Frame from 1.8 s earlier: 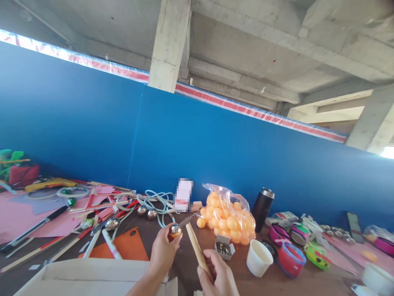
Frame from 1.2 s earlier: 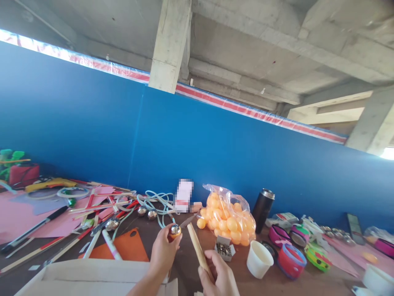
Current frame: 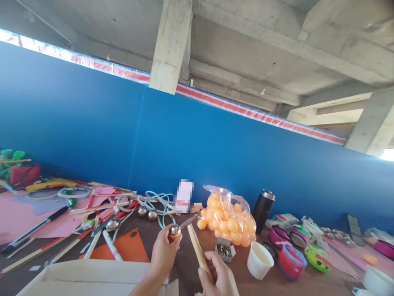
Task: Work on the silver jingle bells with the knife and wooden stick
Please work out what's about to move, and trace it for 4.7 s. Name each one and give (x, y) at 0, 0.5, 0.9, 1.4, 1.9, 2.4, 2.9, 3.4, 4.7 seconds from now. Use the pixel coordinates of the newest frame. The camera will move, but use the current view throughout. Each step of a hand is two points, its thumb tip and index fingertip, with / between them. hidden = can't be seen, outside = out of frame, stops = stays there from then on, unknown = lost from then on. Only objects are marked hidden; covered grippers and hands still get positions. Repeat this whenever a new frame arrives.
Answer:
small hammer with wooden handle: (196, 243) (195, 244) (194, 246) (193, 246) (194, 244) (192, 246) (197, 245) (194, 252) (196, 255)
silver jingle bell ball: (175, 232) (174, 232) (175, 232) (175, 232) (176, 233) (175, 233) (176, 233) (178, 235) (165, 225)
left hand: (180, 233)/(176, 226) (181, 233)/(176, 226) (181, 233)/(176, 226) (181, 233)/(176, 226) (180, 234)/(176, 227) (181, 233)/(176, 227) (179, 235)/(177, 227) (180, 236)/(178, 228) (173, 225)/(167, 221)
right hand: (200, 271)/(200, 265) (200, 273)/(200, 265) (200, 273)/(200, 265) (200, 273)/(199, 265) (200, 272)/(199, 264) (200, 274)/(198, 265) (203, 270)/(201, 265) (203, 280)/(198, 269) (203, 274)/(200, 267)

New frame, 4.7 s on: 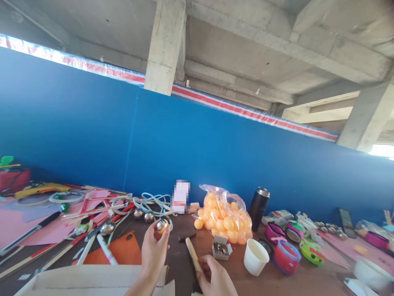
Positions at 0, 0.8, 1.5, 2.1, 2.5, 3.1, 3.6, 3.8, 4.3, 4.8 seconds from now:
silver jingle bell ball: (162, 226) (173, 237) (175, 244) (176, 245) (176, 244) (177, 244) (177, 244) (177, 244) (177, 245) (180, 247)
left hand: (170, 226)/(164, 222) (175, 239)/(173, 232) (176, 249)/(172, 247) (176, 249)/(174, 244) (176, 251)/(175, 244) (177, 251)/(175, 245) (177, 252)/(175, 245) (177, 252)/(175, 245) (177, 251)/(176, 246) (181, 255)/(179, 249)
right hand: (200, 274)/(197, 267) (203, 276)/(198, 266) (203, 276)/(199, 271) (216, 253)/(212, 247) (221, 259)/(217, 255) (223, 257)/(221, 245) (222, 258)/(220, 246) (222, 259)/(220, 248) (215, 265)/(210, 259) (208, 277)/(201, 271)

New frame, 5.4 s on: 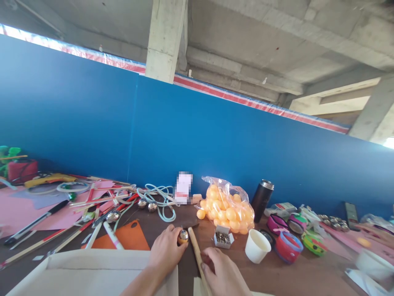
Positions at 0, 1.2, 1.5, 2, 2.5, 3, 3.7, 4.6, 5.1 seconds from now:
small hammer with wooden handle: (197, 250) (197, 247) (198, 243) (195, 234) (195, 231) (191, 235) (192, 235) (189, 236) (188, 237)
silver jingle bell ball: (183, 236) (184, 236) (182, 232) (177, 227) (174, 223) stops
left hand: (183, 242)/(182, 238) (184, 243)/(183, 237) (183, 237)/(183, 229) (179, 228)/(178, 222) (176, 226)/(175, 220) stops
right hand: (208, 264)/(202, 259) (204, 273)/(203, 261) (208, 264)/(204, 260) (203, 256)/(199, 241) (203, 256)/(199, 237) (201, 260)/(196, 240) (200, 262)/(195, 240) (200, 264)/(193, 242) (199, 266)/(192, 244)

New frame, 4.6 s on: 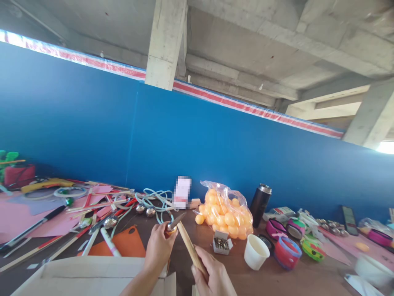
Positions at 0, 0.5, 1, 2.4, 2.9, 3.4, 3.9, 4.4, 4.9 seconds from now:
small hammer with wooden handle: (188, 242) (186, 243) (191, 240) (196, 263) stops
silver jingle bell ball: (171, 229) (170, 229) (171, 229) (175, 230) (175, 230) (177, 230) (180, 232) stops
left hand: (174, 230)/(171, 224) (173, 230)/(171, 223) (174, 229)/(171, 223) (177, 232)/(176, 226) (178, 233)/(177, 226) (179, 233)/(177, 227) (183, 236)/(181, 227) stops
right hand: (198, 271)/(191, 248) (198, 273)/(190, 250) (200, 266)/(194, 247) (222, 242)/(219, 241) (224, 242)/(221, 245) (225, 237)/(222, 240) (212, 247)/(208, 246) (201, 250)/(201, 250) (205, 246)/(203, 249)

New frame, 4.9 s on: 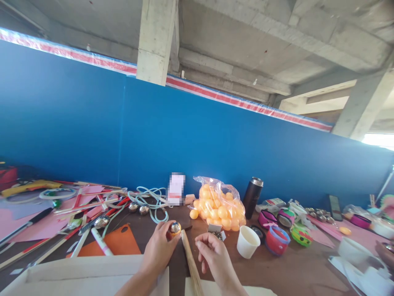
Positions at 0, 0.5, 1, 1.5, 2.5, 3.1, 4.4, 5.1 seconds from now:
silver jingle bell ball: (175, 229) (176, 230) (176, 230) (177, 231) (180, 235) (180, 237) (180, 240) (183, 234)
left hand: (177, 232)/(176, 223) (177, 233)/(176, 224) (177, 234)/(176, 225) (178, 236)/(178, 226) (180, 243)/(181, 232) (181, 246)/(181, 237) (181, 248)/(180, 240) (182, 241)/(184, 227)
right hand: (198, 239)/(197, 243) (198, 238)/(196, 241) (198, 239)/(197, 244) (197, 242)/(198, 243) (193, 246)/(195, 254) (192, 254)/(193, 256) (190, 259)/(190, 261) (198, 238)/(198, 243)

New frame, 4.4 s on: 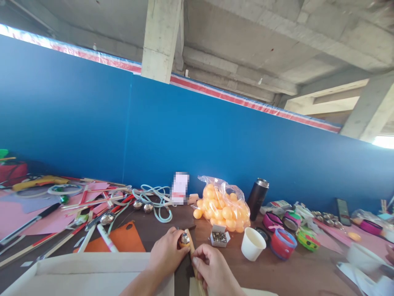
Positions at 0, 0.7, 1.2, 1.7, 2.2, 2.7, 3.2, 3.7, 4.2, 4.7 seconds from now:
silver jingle bell ball: (184, 239) (187, 233) (191, 239) (192, 240) (192, 238) (193, 241) (193, 241) stops
left hand: (185, 248)/(184, 239) (186, 240)/(188, 227) (192, 246)/(195, 231) (195, 248)/(197, 232) (195, 247)/(196, 232) (195, 249)/(198, 232) (196, 249)/(199, 235) (197, 251)/(200, 236) (198, 250)/(201, 236) (197, 252)/(201, 240)
right hand: (194, 259)/(194, 261) (203, 238)/(202, 244) (203, 237)/(202, 243) (201, 238)/(200, 246) (202, 238)/(200, 245) (202, 239)/(202, 245) stops

